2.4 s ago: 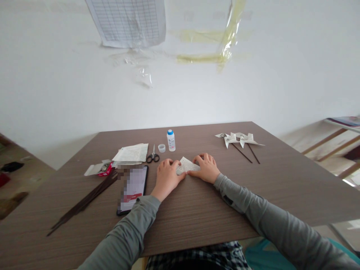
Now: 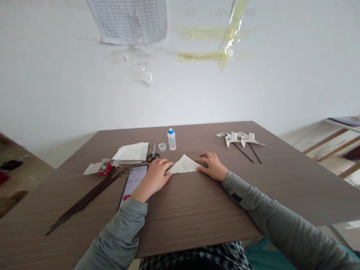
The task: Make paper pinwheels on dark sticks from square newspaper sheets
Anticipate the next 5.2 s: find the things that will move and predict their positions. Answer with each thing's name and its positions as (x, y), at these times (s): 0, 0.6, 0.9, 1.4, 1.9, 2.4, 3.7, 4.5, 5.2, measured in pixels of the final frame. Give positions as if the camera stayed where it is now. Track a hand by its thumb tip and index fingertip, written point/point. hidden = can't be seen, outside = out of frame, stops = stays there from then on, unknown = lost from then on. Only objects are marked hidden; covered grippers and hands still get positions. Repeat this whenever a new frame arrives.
square newspaper sheet: (186, 165) (185, 165) (185, 165) (185, 166) (185, 167) (187, 171) (185, 165) (188, 174) (188, 170)
left hand: (168, 172)/(174, 165) (169, 173)/(175, 164) (169, 173)/(176, 164) (168, 173)/(176, 166) (168, 173)/(176, 167) (169, 174)/(173, 172) (171, 167)/(171, 172) (171, 177)/(172, 171) (159, 163)/(160, 160)
right hand: (197, 168)/(193, 161) (197, 169)/(192, 163) (198, 168)/(193, 163) (196, 167)/(192, 165) (195, 168)/(191, 165) (194, 170)/(191, 165) (192, 170)/(196, 175) (200, 171)/(192, 164) (202, 165)/(195, 164)

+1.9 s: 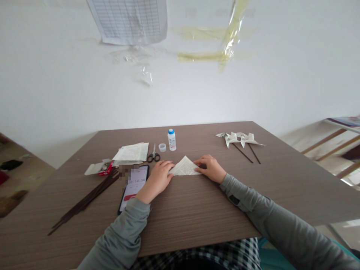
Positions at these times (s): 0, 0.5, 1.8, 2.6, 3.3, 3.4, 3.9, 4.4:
square newspaper sheet: (186, 167) (188, 172) (186, 166) (189, 175) (188, 171) stops
left hand: (169, 173)/(177, 168) (170, 175)/(174, 173) (172, 168)/(172, 173) (172, 178)/(173, 171) (160, 164)/(161, 161) (155, 163)/(156, 161) (150, 162)/(151, 165) (150, 160)/(152, 165)
right hand: (195, 169)/(192, 165) (194, 170)/(191, 165) (193, 171)/(197, 175) (201, 171)/(193, 165) (202, 165)/(196, 165) stops

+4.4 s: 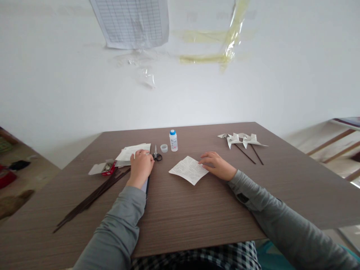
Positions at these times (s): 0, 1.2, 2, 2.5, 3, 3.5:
black-handled scissors: (156, 155) (183, 164) (192, 165) (199, 163) (205, 161) (207, 162)
left hand: (152, 160)/(154, 165) (182, 173)/(183, 176) (180, 176)/(179, 170) (181, 177)/(179, 165) (177, 174)/(174, 163) (175, 172)/(174, 160)
right hand: (201, 166)/(197, 165) (200, 165)/(195, 166) (197, 167)/(198, 169) (203, 166)/(198, 163) (209, 164)/(205, 163) (211, 165)/(209, 164)

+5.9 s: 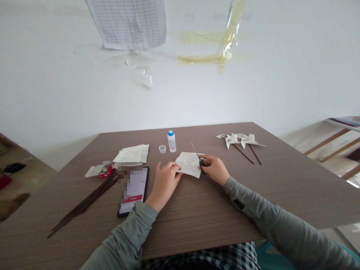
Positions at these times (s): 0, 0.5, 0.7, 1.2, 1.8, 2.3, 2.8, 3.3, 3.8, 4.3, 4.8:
square newspaper sheet: (189, 164) (189, 153) (190, 153) (190, 149) (176, 143) (170, 142) (169, 140) (171, 141) stops
black-handled scissors: hidden (206, 156) (206, 155) (206, 156) (201, 164) (193, 179) (192, 177) stops
left hand: (178, 172)/(182, 172) (188, 172)/(190, 171) (194, 168)/(191, 167) (192, 164)/(188, 166) (182, 158)/(175, 161) (178, 156)/(171, 159) (177, 155)/(169, 158) (180, 157)/(172, 160) stops

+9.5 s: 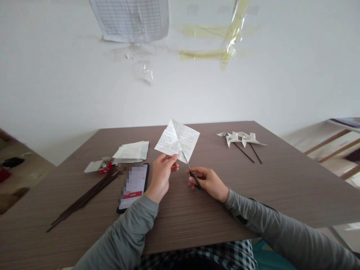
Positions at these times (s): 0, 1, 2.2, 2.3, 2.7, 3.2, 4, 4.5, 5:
square newspaper sheet: (178, 140) (180, 141) (182, 142) (182, 142) (183, 142) (182, 142) (183, 143) (176, 140) (191, 154)
black-handled scissors: (191, 171) (191, 171) (192, 170) (192, 170) (191, 171) (191, 171) (191, 171) (197, 177) (212, 151)
left hand: (183, 153)/(176, 157) (185, 155)/(178, 160) (186, 156)/(179, 161) (186, 156)/(179, 161) (186, 156)/(179, 161) (185, 157)/(179, 161) (187, 156)/(179, 160) (181, 153)/(173, 156) (185, 160)/(180, 163)
right hand: (185, 181)/(185, 175) (185, 179)/(186, 174) (184, 179)/(187, 173) (184, 179)/(186, 173) (185, 179)/(185, 174) (184, 180)/(186, 174) (184, 181)/(186, 175) (189, 180)/(189, 175) (207, 155)/(206, 148)

